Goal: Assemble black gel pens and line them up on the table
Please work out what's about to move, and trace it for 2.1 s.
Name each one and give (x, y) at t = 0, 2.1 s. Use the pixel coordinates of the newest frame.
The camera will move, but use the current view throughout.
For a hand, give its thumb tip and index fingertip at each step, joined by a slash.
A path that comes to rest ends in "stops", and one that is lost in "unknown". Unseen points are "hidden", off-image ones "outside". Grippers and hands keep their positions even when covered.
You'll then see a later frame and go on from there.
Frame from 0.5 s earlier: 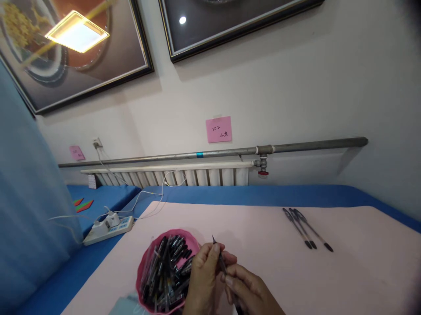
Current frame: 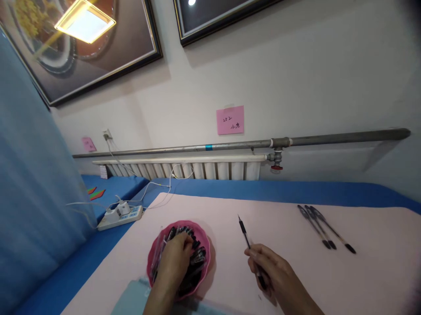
black gel pen: (251, 251) (226, 268)
left hand: (187, 243)/(193, 246) (206, 229)/(207, 227)
right hand: (247, 246)/(254, 263) (231, 278)/(235, 288)

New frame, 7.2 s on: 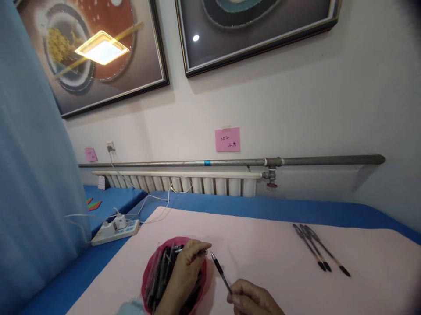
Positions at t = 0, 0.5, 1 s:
clear pen cap: (201, 252) (204, 254) (208, 256)
left hand: (204, 253)/(212, 245) (203, 257)/(216, 253) (208, 254)/(215, 242)

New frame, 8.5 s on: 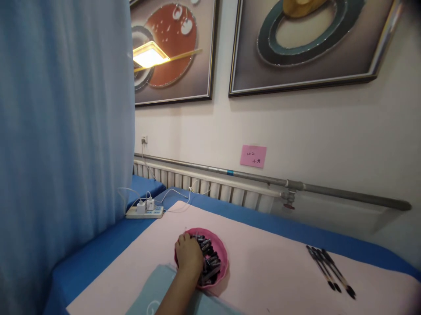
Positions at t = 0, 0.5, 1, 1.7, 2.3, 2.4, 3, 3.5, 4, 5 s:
clear pen barrel: hidden hidden (193, 233) (209, 217) (218, 226) (217, 224) (216, 227) (218, 224) (225, 235) (220, 235)
black ink refill: hidden hidden hidden (234, 227) (253, 217) (252, 217) (233, 236) (232, 234) (236, 235) (250, 221)
left hand: (194, 244)/(194, 242) (196, 244)/(196, 241) (195, 231)/(197, 234) (210, 214)/(210, 213) (219, 225)/(222, 229) (217, 223)/(220, 227) (217, 225)/(215, 228) (214, 222)/(214, 220) (225, 236)/(226, 239) (224, 232)/(229, 236)

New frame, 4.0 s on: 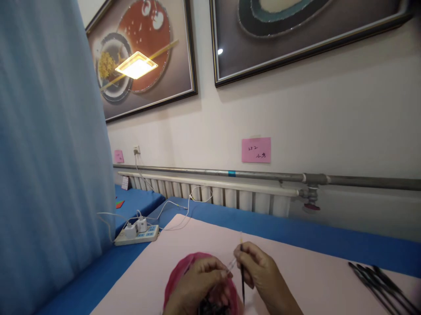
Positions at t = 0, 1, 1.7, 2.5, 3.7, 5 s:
clear pen barrel: (228, 269) (221, 268) (217, 265) (217, 267) (186, 253) (206, 265)
black ink refill: (242, 270) (260, 245) (248, 246) (247, 246) hidden hidden
left hand: (227, 270)/(229, 275) (226, 264)/(234, 269) (223, 262)/(230, 267) (223, 265)/(229, 270) (188, 234)/(192, 231) (212, 252)/(219, 254)
right hand: (233, 250)/(237, 260) (262, 234)/(259, 239) (245, 250)/(233, 239) (246, 252)/(232, 241) (231, 288)/(217, 291) (235, 254)/(233, 254)

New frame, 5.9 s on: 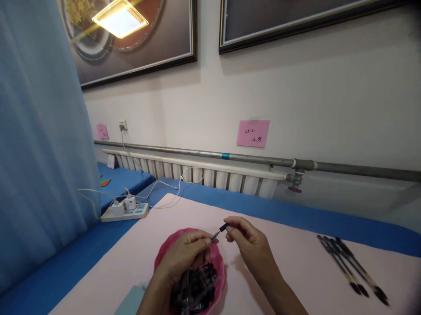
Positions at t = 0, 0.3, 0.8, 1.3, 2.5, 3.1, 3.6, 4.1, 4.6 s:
clear pen barrel: (204, 248) (203, 247) (204, 251) (203, 252) (178, 235) (171, 233) (163, 233) (164, 230) (164, 230)
black pen grip tip: (224, 227) (218, 231) (217, 231) (216, 234) (179, 213) (171, 211) (160, 211) stops
left hand: (211, 237)/(218, 242) (210, 243)/(219, 242) (216, 250)/(217, 226) (216, 250)/(216, 224) (182, 212)/(186, 214) (175, 211)/(178, 212) (165, 209)/(167, 210) stops
right hand: (229, 225)/(225, 221) (224, 228)/(219, 226) (217, 228)/(216, 225) (215, 234)/(216, 234) (225, 257)/(218, 264) (213, 269)/(198, 265) (210, 268)/(200, 272) (206, 252)/(198, 250) (216, 270)/(209, 280)

